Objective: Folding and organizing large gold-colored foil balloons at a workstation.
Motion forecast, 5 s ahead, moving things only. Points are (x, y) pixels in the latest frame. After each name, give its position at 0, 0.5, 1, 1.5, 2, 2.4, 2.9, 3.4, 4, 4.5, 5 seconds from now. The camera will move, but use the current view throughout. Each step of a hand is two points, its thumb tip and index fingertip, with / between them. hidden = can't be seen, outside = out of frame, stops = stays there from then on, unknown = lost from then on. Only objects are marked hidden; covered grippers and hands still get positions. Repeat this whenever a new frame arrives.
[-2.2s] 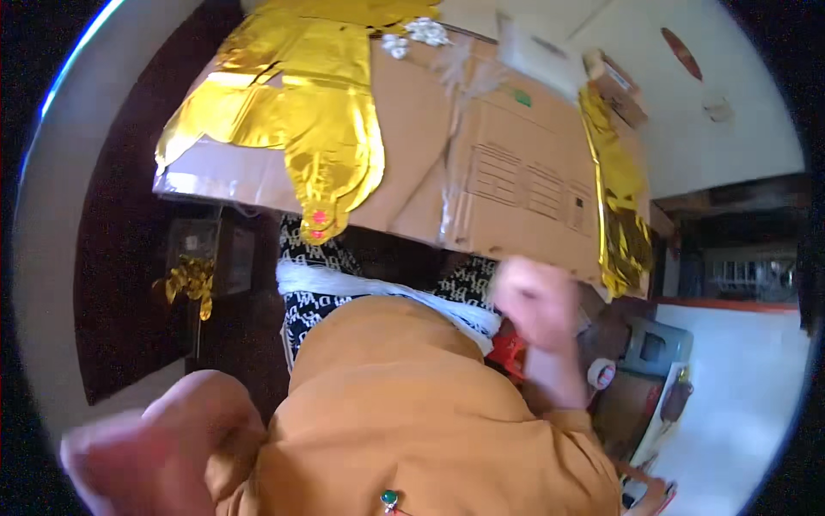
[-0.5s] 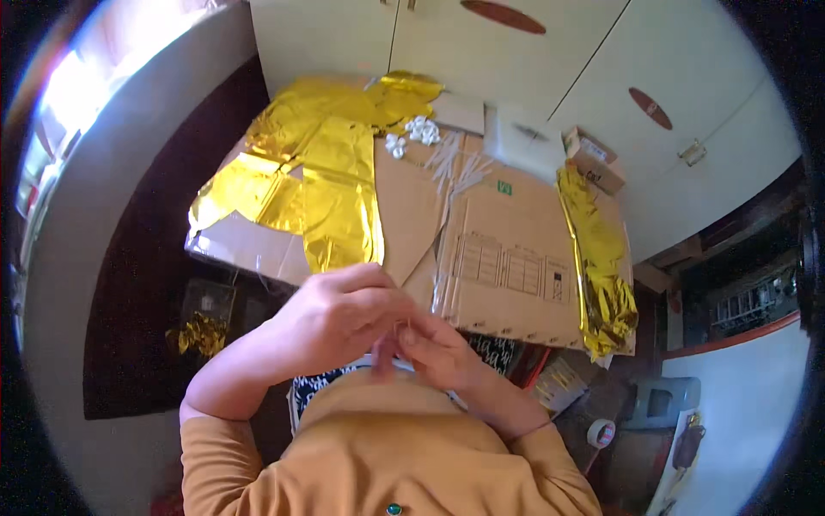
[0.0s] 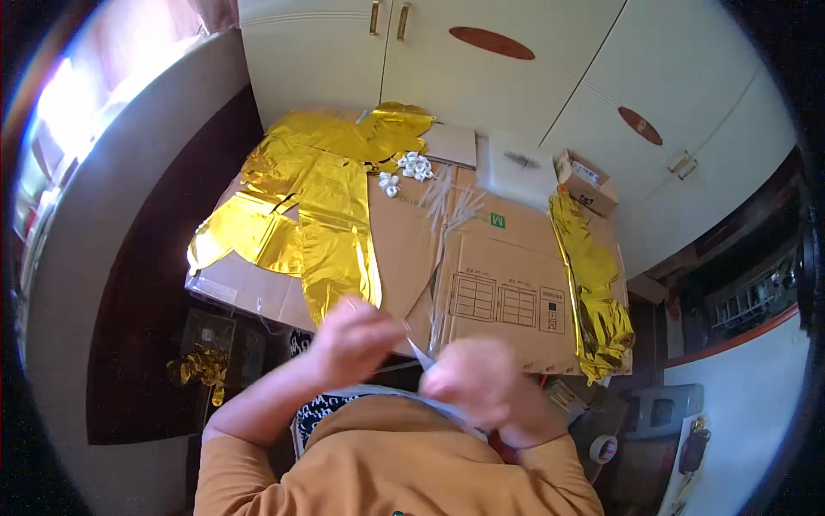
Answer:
white ribbon: (420, 353) (405, 343) (412, 309) (385, 324) (429, 363) (422, 299) (422, 292) (409, 290) (420, 286) (416, 280) (426, 318)
left hand: (392, 349)/(400, 344) (390, 339)/(406, 331) (398, 317)/(409, 308) (391, 329)/(398, 327) (409, 359)/(419, 353) (414, 327)/(426, 322) (422, 316)/(433, 307) (414, 312)/(424, 302) (414, 309)/(425, 301) (418, 307)/(430, 300) (416, 316)/(428, 313)
right hand: (429, 385)/(430, 379) (428, 355)/(429, 352) (428, 349)/(427, 351) (414, 349)/(416, 349) (434, 324)/(434, 321) (432, 332)/(432, 336) (437, 331)/(438, 333) (432, 330)/(434, 328) (436, 316)/(437, 319) (434, 323)/(435, 324) (440, 295)/(441, 301)

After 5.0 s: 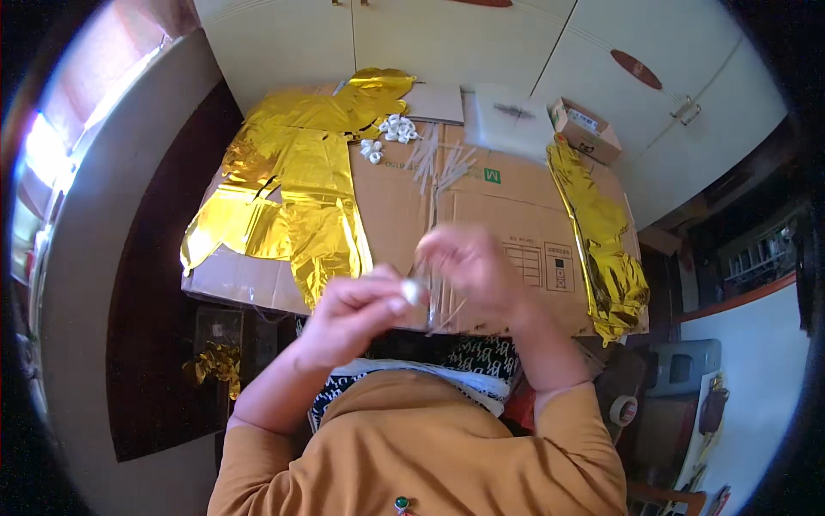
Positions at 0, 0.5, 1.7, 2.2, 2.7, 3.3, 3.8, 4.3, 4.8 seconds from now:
white ribbon: (411, 292) (380, 250) (402, 266) (390, 251) (409, 286) (408, 306) (407, 336) (382, 304) (398, 160)
left hand: (398, 291)/(411, 286) (379, 273)/(390, 263) (395, 278)/(411, 266) (376, 259)/(393, 243) (398, 291)/(407, 292) (391, 303)/(402, 311) (395, 327)/(400, 327) (367, 302)/(377, 296) (340, 243)/(343, 220)
right hand: (423, 264)/(426, 270) (409, 293)/(412, 299) (414, 240)/(419, 242) (397, 277)/(392, 258) (413, 271)/(415, 266) (412, 312)/(407, 294) (403, 327)/(401, 317) (378, 305)/(382, 290) (403, 159)/(406, 154)

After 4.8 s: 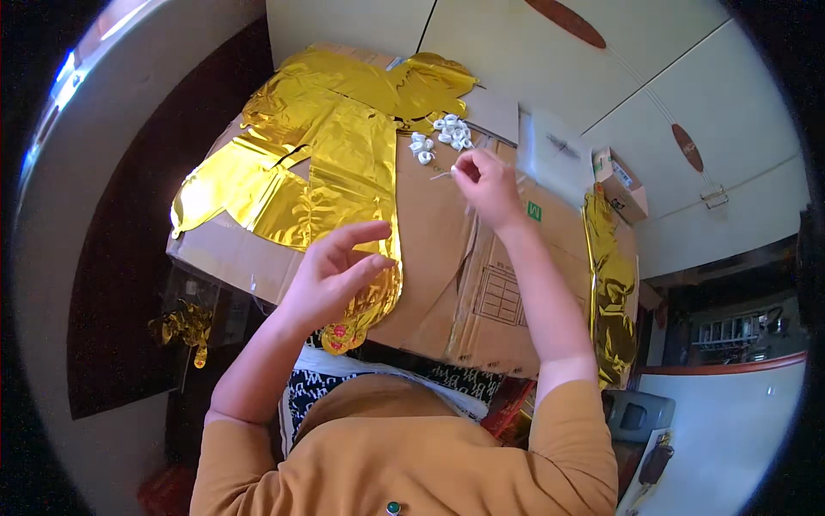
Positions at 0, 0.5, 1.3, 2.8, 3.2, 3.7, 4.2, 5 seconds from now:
white ribbon: (452, 170) (428, 152) (445, 232) hidden hidden hidden hidden hidden
left hand: (384, 259)/(386, 228) (366, 293)/(372, 271) (353, 342)/(361, 327) (350, 371)/(356, 361) (350, 360)/(348, 353) (346, 359)/(347, 358) (349, 352)/(348, 350) (345, 359)/(346, 358)
right hand: (458, 171)/(462, 166) (436, 155)/(433, 149) (451, 183)/(447, 178) (468, 225)/(466, 215) (396, 379)/(397, 372) (396, 368)/(396, 364) (379, 372)/(378, 366) (368, 366)/(370, 367)

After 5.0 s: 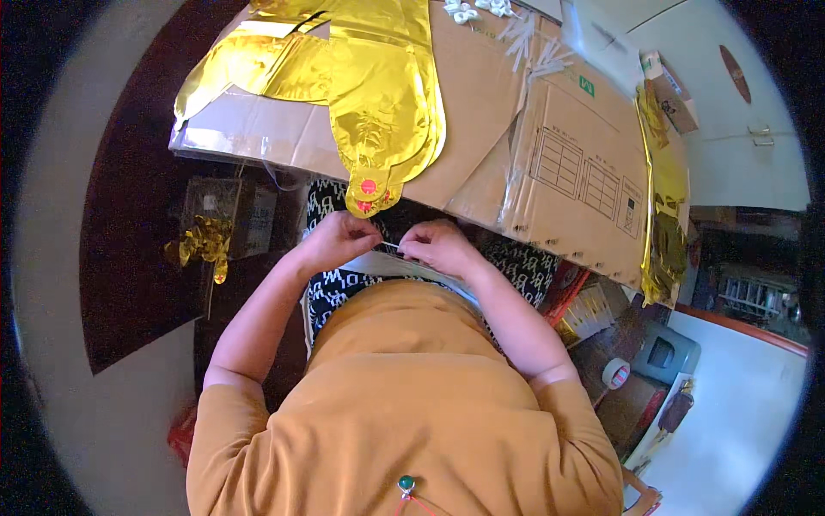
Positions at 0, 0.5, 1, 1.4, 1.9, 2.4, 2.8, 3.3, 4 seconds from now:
white ribbon: (391, 245) (388, 242) (387, 253) (423, 272) (555, 257) (582, 269) (545, 210) (555, 258) (520, 133)
left hand: (375, 242)/(376, 241) (379, 247)/(384, 236) (377, 252)/(376, 241) (415, 273)/(413, 266) (527, 295)/(525, 289) (569, 301)/(577, 295) (540, 232)/(557, 221) (525, 244)/(543, 234) (506, 184)/(516, 179)
right hand: (402, 249)/(404, 253) (398, 244)/(398, 245) (397, 234)/(397, 236) (426, 264)/(426, 261) (581, 252)/(567, 245) (595, 245)/(594, 239) (569, 271)/(568, 270) (562, 191)/(557, 189) (554, 227)/(549, 224)

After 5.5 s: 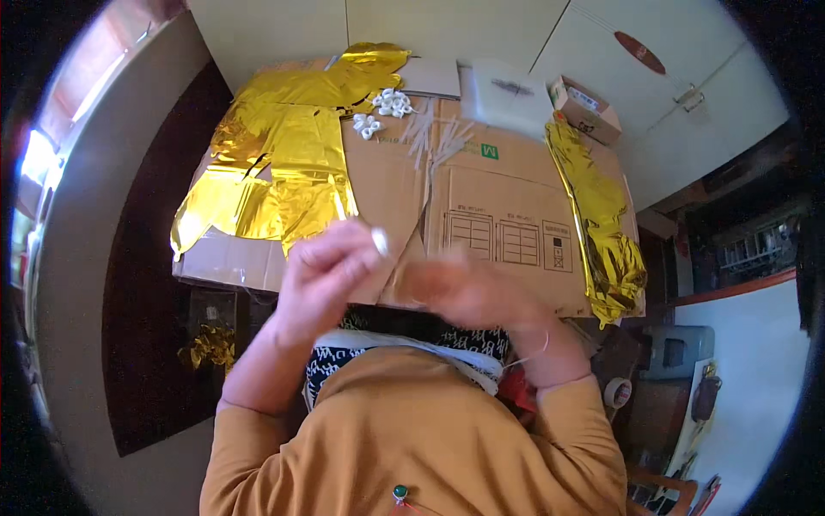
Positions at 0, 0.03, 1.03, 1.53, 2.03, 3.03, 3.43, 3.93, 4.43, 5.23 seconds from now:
white ribbon: (380, 241) (376, 227) (395, 256) (418, 269) (386, 240) (397, 250) (401, 267) (399, 295) (375, 202) (375, 136)
left hand: (399, 277)/(408, 274) (388, 260)/(397, 257) (392, 266)/(406, 259) (403, 276)/(415, 270) (390, 256)/(403, 247) (395, 267)/(400, 258) (402, 276)/(403, 276) (398, 300)/(400, 301) (333, 221)/(342, 213) (336, 360)/(344, 352)
right hand: (420, 261)/(420, 267) (414, 286)/(416, 290) (412, 257)/(416, 268) (416, 243)/(415, 249) (402, 271)/(410, 274) (406, 260)/(417, 254) (410, 261)/(419, 261) (410, 304)/(408, 285) (377, 196)/(383, 192) (415, 279)/(416, 275)

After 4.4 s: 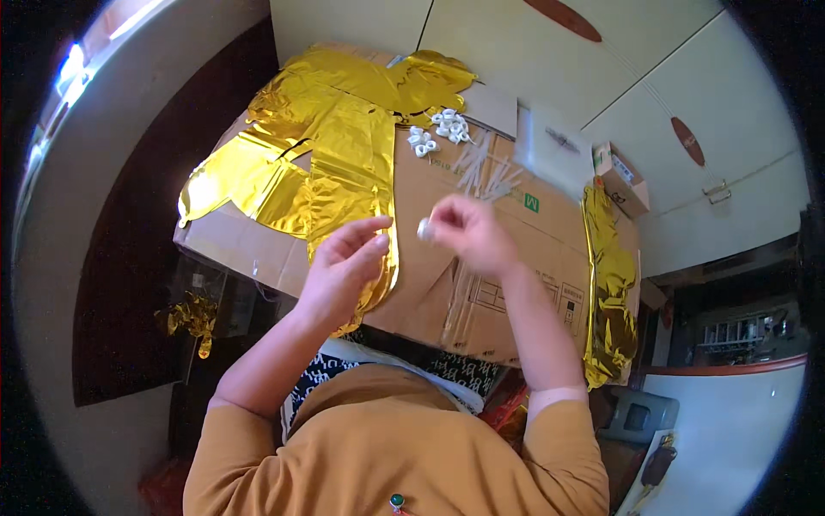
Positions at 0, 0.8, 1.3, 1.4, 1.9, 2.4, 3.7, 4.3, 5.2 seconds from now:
white ribbon: (425, 230) (433, 157) stops
white ribbon: hidden hidden hidden (375, 361) (368, 352) (366, 346) (388, 389) (430, 412) (446, 388)
left hand: (386, 242)/(394, 234) (346, 379)/(354, 373) (362, 361)/(356, 358) (362, 357)/(359, 355) (361, 349)/(364, 347) (342, 343)/(346, 338) (377, 393)/(381, 385) (399, 408)/(415, 401) (409, 398)/(420, 394)
right hand: (429, 225)/(435, 222) (445, 318)/(445, 313) (392, 370)/(395, 365) (391, 368)/(393, 364) (372, 353)/(375, 348) (383, 352)/(385, 349) (392, 392)/(400, 393) (446, 388)/(394, 379) (448, 379)/(449, 375)

